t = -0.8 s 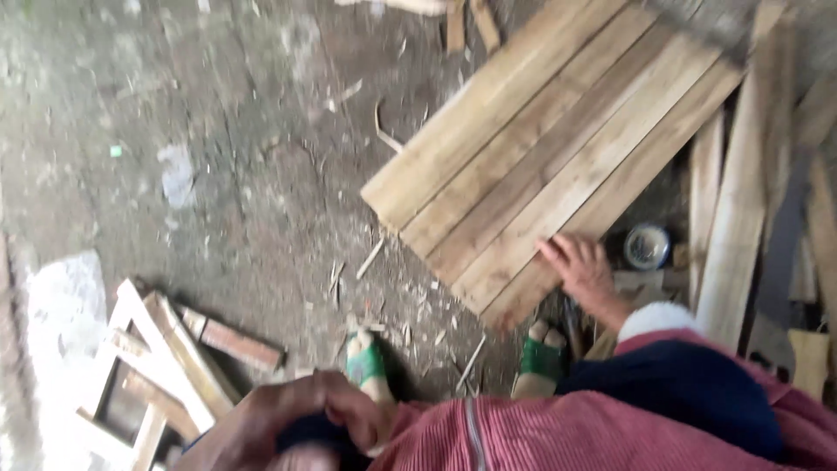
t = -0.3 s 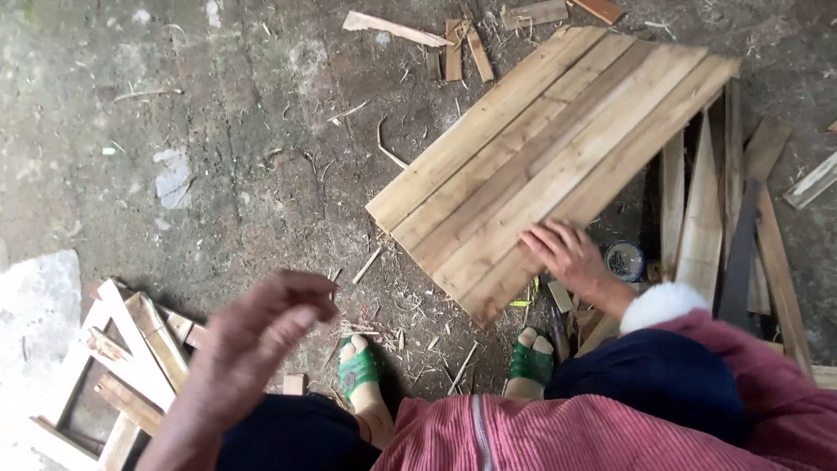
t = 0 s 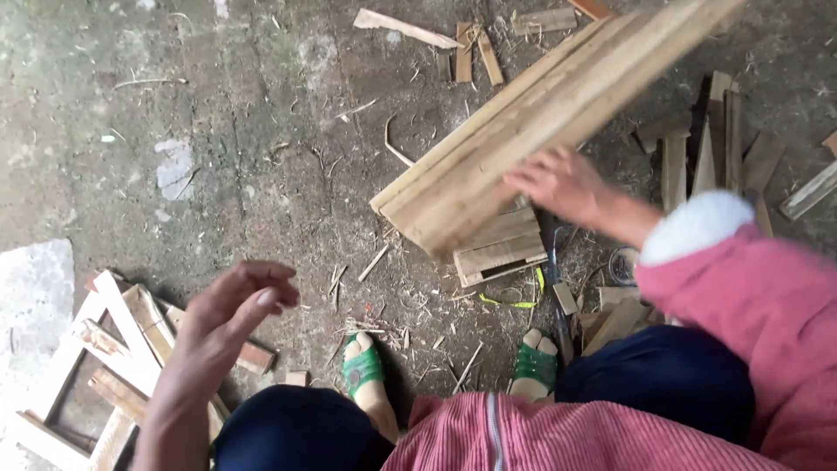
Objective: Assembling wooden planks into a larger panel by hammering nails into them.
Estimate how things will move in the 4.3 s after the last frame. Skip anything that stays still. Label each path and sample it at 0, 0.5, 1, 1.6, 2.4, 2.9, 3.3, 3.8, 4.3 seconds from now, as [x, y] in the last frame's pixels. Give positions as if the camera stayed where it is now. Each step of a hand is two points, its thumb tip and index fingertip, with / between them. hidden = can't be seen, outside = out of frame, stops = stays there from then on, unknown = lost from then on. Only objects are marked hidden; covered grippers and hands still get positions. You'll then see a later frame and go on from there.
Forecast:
large wooden plank panel: [536, 131] [469, 127] [453, 126] [330, 146] [337, 175] [338, 170] [335, 154] stops
long pale wooden slat: [139, 343] [139, 343] [139, 343] [139, 343] [139, 343] [139, 343] [139, 343] [146, 327] [150, 340]
left hand: [279, 300]/[292, 275] [380, 204]/[371, 179] [352, 189]/[355, 183] [178, 217]/[183, 217] [215, 241]/[217, 248] [231, 258]/[218, 250] [190, 330]/[141, 333] [222, 401]/[172, 383] [191, 412]/[196, 413]
right hand: [527, 181]/[502, 173] [474, 128]/[449, 106] [542, 63]/[539, 56] [363, 103]/[331, 73] [406, 250]/[415, 250] [393, 225]/[403, 233] [382, 207]/[383, 204] [568, 253]/[554, 242] [575, 268]/[565, 250]

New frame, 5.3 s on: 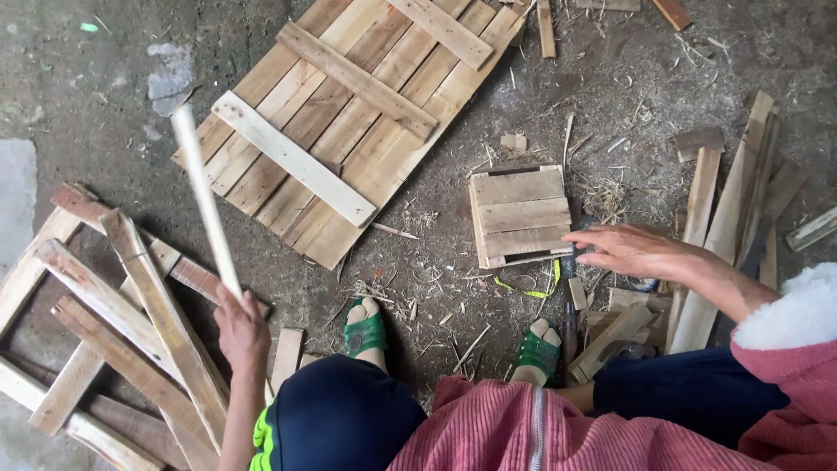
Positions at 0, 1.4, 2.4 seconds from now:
long pale wooden slat: [218, 242] [197, 286] [214, 205]
left hand: [244, 292]/[219, 280] [223, 290]/[171, 275] [247, 291]/[212, 274]
right hand: [579, 257]/[568, 238] [590, 255]/[578, 235] [528, 231]/[506, 205]

